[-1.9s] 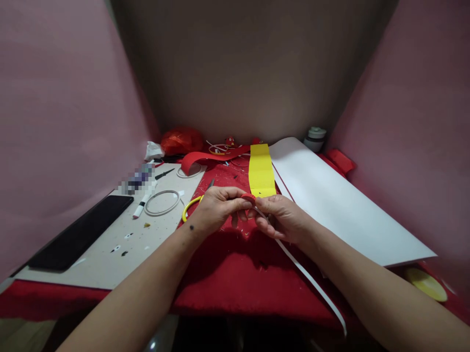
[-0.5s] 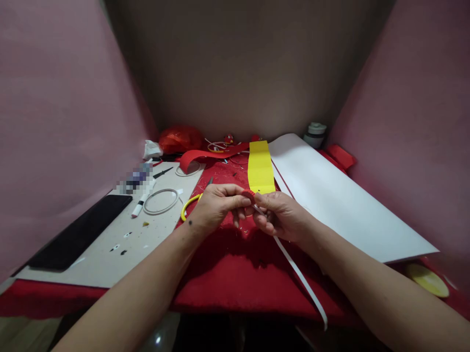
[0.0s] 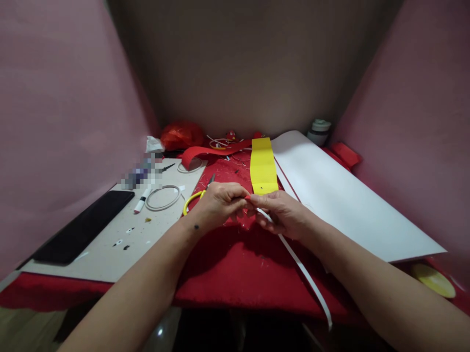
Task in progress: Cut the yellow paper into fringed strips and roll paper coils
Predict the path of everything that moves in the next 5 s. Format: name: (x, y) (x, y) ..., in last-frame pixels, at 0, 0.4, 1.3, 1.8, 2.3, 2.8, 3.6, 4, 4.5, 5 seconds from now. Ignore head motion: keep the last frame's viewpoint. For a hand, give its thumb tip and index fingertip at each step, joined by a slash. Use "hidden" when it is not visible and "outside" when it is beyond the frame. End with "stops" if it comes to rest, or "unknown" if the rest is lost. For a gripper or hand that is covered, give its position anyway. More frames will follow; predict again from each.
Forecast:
red and white paper strip coil: (249, 198) (257, 193) (250, 194) (249, 198) (251, 194) (255, 191) (250, 193) (249, 195) (250, 197) (257, 194)
left hand: (248, 202)/(251, 207) (259, 199)/(259, 201) (250, 198)/(252, 203) (248, 200)/(250, 205) (255, 199)/(255, 200) (259, 195)/(256, 199) (255, 198)/(253, 205) (251, 201)/(254, 206) (254, 205)/(255, 207) (259, 199)/(257, 203)
right hand: (250, 194)/(248, 211) (263, 192)/(261, 209) (254, 194)/(254, 211) (251, 197)/(253, 216) (255, 190)/(254, 210) (263, 189)/(253, 210) (257, 193)/(253, 214) (256, 196)/(250, 216) (253, 192)/(249, 215) (264, 187)/(251, 215)

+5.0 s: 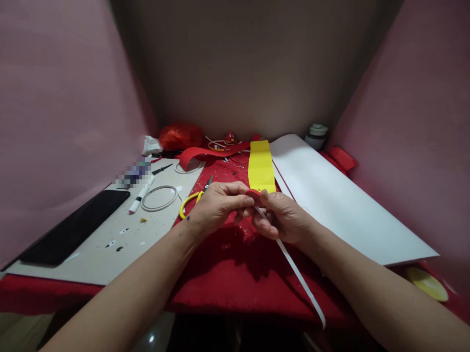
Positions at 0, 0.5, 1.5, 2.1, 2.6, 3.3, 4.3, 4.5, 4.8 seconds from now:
right hand: (262, 188)/(248, 216) (258, 191)/(249, 217) (258, 190)/(248, 215) (252, 192)/(248, 217) (259, 192)/(251, 217) (254, 193)/(248, 215) stops

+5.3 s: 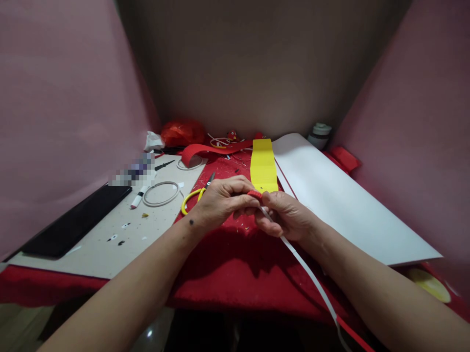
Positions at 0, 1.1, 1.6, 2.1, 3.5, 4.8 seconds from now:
left hand: (259, 201)/(260, 203) (256, 201)/(259, 206) (254, 203)/(257, 208) (252, 204)/(256, 209) (248, 202)/(248, 207) (248, 201)/(250, 207)
right hand: (261, 191)/(252, 213) (260, 213)/(252, 220) (261, 213)/(257, 220) (257, 208)/(255, 214) (251, 197)/(246, 218) (253, 195)/(246, 213)

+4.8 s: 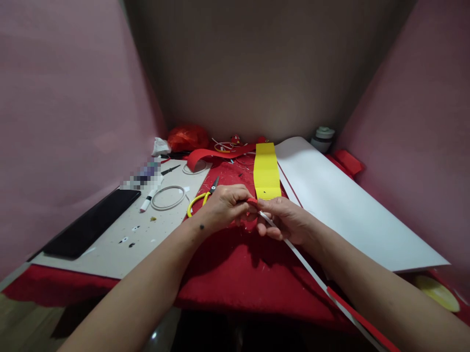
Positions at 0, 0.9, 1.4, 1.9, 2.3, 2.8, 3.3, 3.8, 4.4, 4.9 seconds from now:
left hand: (251, 205)/(254, 211) (259, 207)/(259, 209) (255, 209)/(255, 212) (255, 212)/(255, 214) (261, 208)/(259, 210) (250, 209)/(253, 212) (260, 206)/(258, 207) (250, 205)/(253, 209) (260, 205)/(259, 208) (261, 208)/(257, 213)
right hand: (256, 200)/(250, 217) (262, 200)/(253, 217) (256, 204)/(253, 224) (255, 201)/(249, 223) (261, 197)/(250, 221) (257, 200)/(250, 216) (266, 196)/(256, 216) (262, 197)/(254, 218) (269, 195)/(255, 219) (265, 199)/(254, 221)

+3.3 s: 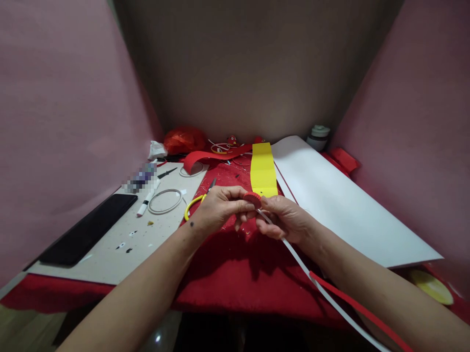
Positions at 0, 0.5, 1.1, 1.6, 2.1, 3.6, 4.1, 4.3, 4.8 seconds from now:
red and white paper strip coil: (253, 200) (250, 204) (255, 202) (252, 203) (248, 205) (247, 208) (254, 203) stops
right hand: (261, 197)/(252, 217) (257, 198)/(250, 220) (263, 196)/(251, 221) (260, 200)/(250, 222) (255, 202)/(250, 224) (248, 205)/(246, 224) (259, 202)/(247, 222) (261, 199)/(251, 221) (257, 202)/(249, 223)

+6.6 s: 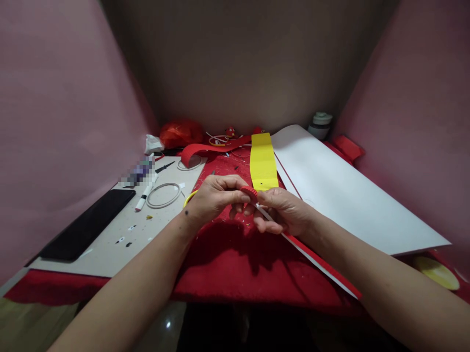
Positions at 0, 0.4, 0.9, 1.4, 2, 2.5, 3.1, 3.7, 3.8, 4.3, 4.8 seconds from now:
right hand: (257, 192)/(248, 215) (251, 192)/(244, 214) (256, 194)/(246, 216) (254, 196)/(248, 217) (249, 198)/(246, 218) (252, 194)/(245, 218) (254, 195)/(248, 218) (254, 212)/(248, 219) (253, 210)/(250, 219) (255, 190)/(248, 222) (247, 197)/(246, 222)

